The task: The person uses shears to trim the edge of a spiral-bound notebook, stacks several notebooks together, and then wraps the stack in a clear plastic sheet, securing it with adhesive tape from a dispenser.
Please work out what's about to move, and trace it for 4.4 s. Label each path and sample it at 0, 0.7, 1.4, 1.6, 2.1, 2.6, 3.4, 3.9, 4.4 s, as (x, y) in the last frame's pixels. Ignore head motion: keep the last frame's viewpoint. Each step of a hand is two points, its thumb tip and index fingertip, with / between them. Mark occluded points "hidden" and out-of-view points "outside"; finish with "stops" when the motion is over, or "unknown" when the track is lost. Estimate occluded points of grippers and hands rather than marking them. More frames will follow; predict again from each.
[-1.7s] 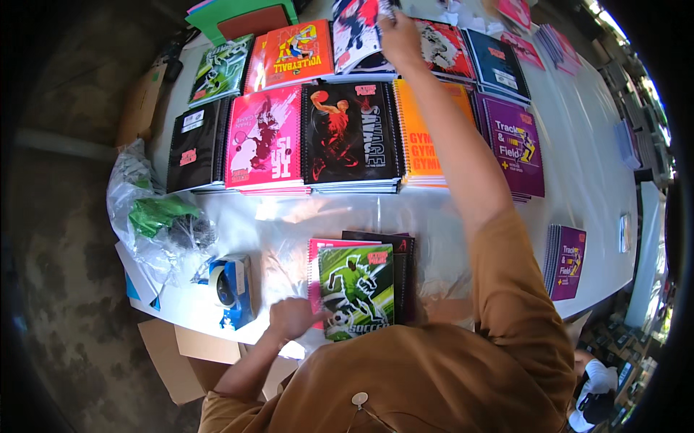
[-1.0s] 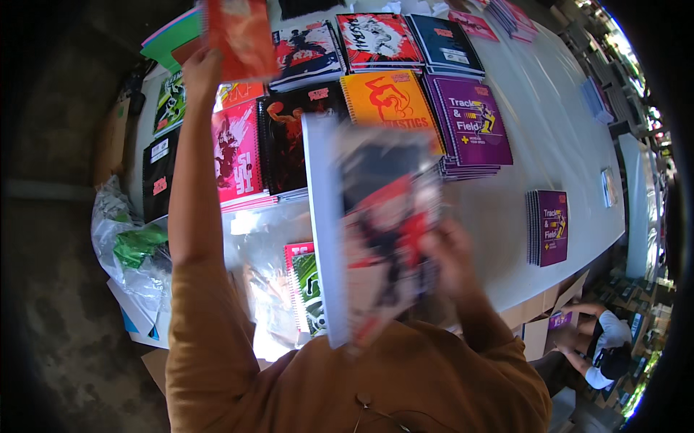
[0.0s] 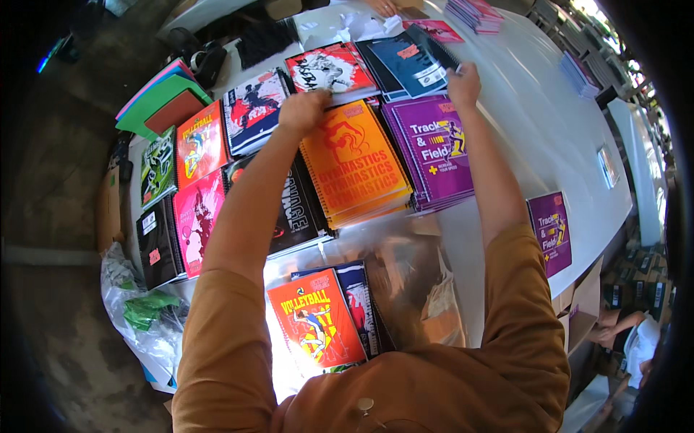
navy, white and red spiral notebook: (356, 303) (356, 303) (361, 289) (376, 292) hidden hidden hidden hidden hidden
orange volleyball notebook: (316, 322) (316, 304) (317, 286) (311, 287) hidden hidden hidden hidden hidden
red baseball notebook: (330, 71) (312, 346) hidden hidden hidden hidden hidden hidden hidden
dark teal spiral notebook: (414, 63) (466, 233) (313, 332) (329, 334) hidden hidden hidden hidden hidden
stack of assorted spiral notebooks: (327, 323) (327, 323) (330, 327) (340, 330) (349, 370) (359, 366) (353, 358) (348, 327) (341, 316)
left hand: (324, 100)/(325, 87) (284, 297)/(282, 276) (304, 336)/(270, 321) (326, 340)/(293, 315) (338, 400)/(286, 345) (351, 383)/(317, 351) (350, 371)/(342, 354) (348, 362)/(339, 348) (329, 334)/(328, 334)
right hand: (441, 73)/(462, 70) (577, 237)/(583, 208) (354, 299)/(381, 263) (354, 303)/(358, 293) (377, 390)/(382, 329) (382, 376)/(382, 326) (400, 387)/(387, 333) (372, 358)/(377, 322) (363, 331)/(370, 330)

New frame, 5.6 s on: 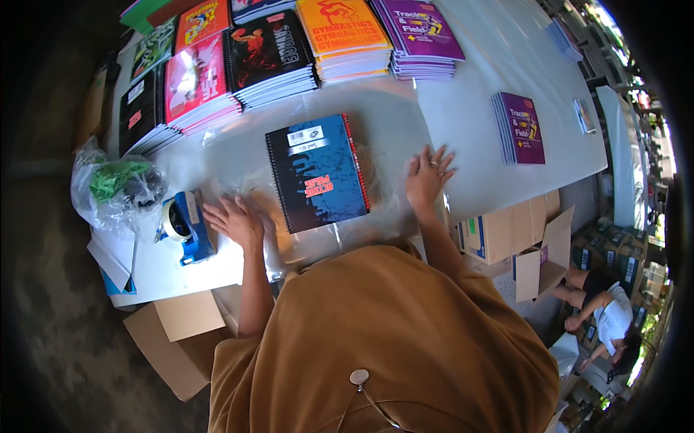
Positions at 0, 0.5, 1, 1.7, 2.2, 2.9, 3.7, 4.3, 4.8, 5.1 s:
clear plastic sheet: (320, 176) (340, 172) (351, 157) (344, 187) (302, 228) (328, 214) (356, 207) (365, 161) (362, 165) (355, 162)
left hand: (241, 196)/(225, 187) (252, 191)/(225, 191) (242, 195)/(224, 193) (269, 234)/(279, 238) (290, 236)/(309, 239) (246, 198)/(248, 200) (266, 211)/(266, 216) (332, 200)/(323, 163) (287, 72)/(276, 78) (243, 101)/(228, 108)
right hand: (406, 160)/(417, 146) (400, 163)/(407, 148) (401, 160)/(410, 145) (414, 207)/(411, 219) (431, 206)/(430, 220) (410, 137)/(404, 141) (395, 164)/(400, 161) (328, 184)/(323, 179) (314, 192)/(319, 189) (319, 187)/(322, 185)

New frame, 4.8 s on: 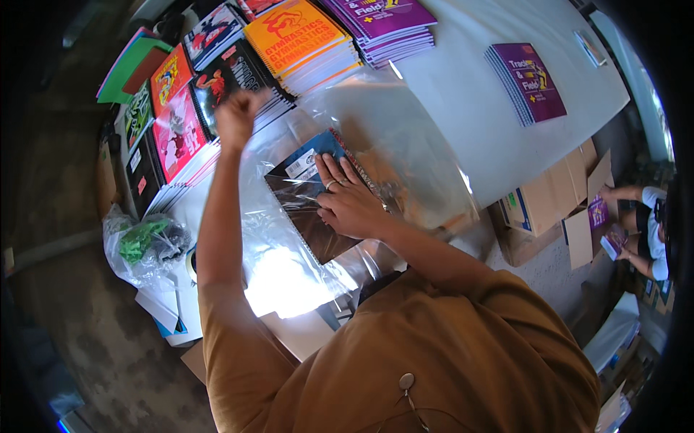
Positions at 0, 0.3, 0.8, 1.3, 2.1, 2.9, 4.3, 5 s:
stack of assorted spiral notebooks: (323, 197) (323, 197) (323, 197) (323, 197) (323, 197) (323, 197) (334, 182) (284, 190)
clear plastic sheet: (320, 195) (319, 189) (328, 192) (328, 193) (337, 197) (341, 198) (342, 191) (297, 191)
left hand: (261, 99)/(255, 108) (230, 140)/(222, 148) (276, 143)/(262, 122) (274, 118)/(268, 125) (327, 195)/(293, 173) (220, 281)/(222, 279) (298, 192)/(284, 185) (288, 215)/(259, 208)
right hand: (321, 213)/(327, 207) (325, 206)/(329, 202) (325, 207)/(330, 202) (322, 209)/(326, 204) (321, 202)/(334, 200) (343, 198)/(318, 186) (338, 150)/(358, 118) (300, 145)/(305, 108)

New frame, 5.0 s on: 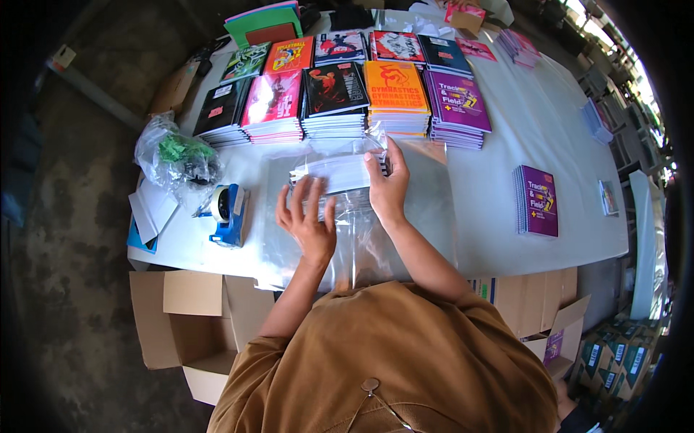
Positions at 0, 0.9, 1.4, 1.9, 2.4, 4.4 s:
stack of assorted spiral notebooks: (339, 176) (337, 173) (336, 172) (336, 174) (334, 173) (323, 178)
clear plastic sheet: (345, 184) (334, 181) (333, 171) (336, 172) (335, 179) (320, 181)
left hand: (329, 197)/(314, 179) (219, 261)/(244, 169) (288, 156)/(295, 136) (320, 167)/(329, 147) (332, 200)/(342, 193) (293, 211)/(292, 193)
right hand: (365, 156)/(379, 137) (328, 203)/(317, 177) (329, 201)/(320, 176) (328, 204)/(322, 171) (352, 186)/(352, 184) (367, 197)/(372, 151)

